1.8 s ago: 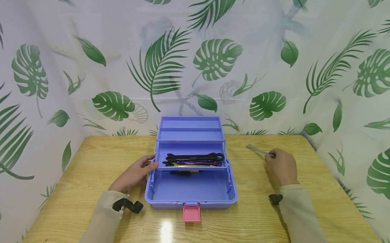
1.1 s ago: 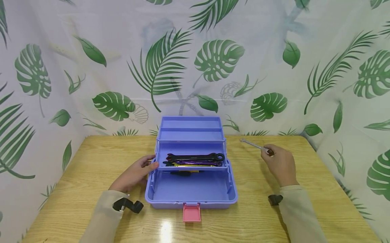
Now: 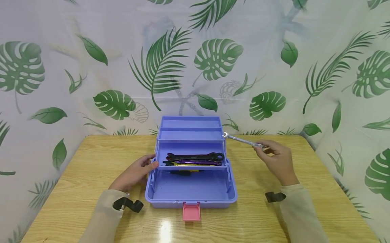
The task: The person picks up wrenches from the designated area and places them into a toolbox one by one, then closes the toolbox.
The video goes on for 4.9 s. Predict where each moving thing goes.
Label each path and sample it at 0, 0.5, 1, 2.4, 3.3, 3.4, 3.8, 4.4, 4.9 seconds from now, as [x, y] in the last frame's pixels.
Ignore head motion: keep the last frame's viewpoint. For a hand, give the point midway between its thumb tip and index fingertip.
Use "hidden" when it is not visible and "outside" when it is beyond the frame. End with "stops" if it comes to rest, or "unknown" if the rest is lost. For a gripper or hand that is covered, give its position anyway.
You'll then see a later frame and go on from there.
silver wrench: [243, 140] [225, 152] [207, 152] [198, 149] [198, 149] [198, 149] [198, 149] hidden hidden
left hand: [168, 156] [167, 157] [167, 154] [168, 156] [163, 149] [164, 148] [168, 145] [168, 141] [161, 136]
right hand: [255, 144] [239, 152] [222, 149] [235, 142] [228, 149] [229, 148] [227, 148] [227, 145] [232, 142]

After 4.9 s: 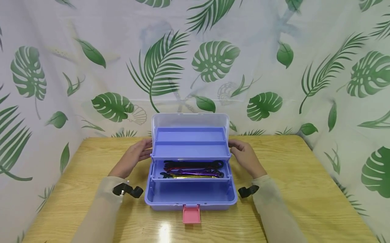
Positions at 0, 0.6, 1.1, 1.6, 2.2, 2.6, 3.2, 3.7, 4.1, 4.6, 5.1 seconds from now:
purple toolbox with white lid: [191, 165] [191, 162] [193, 162] [196, 159] [199, 152] stops
left hand: [160, 138] [156, 135] [164, 136] [172, 145] [178, 147] [180, 148] [191, 155] stops
right hand: [231, 143] [238, 136] [237, 136] [234, 142] stops

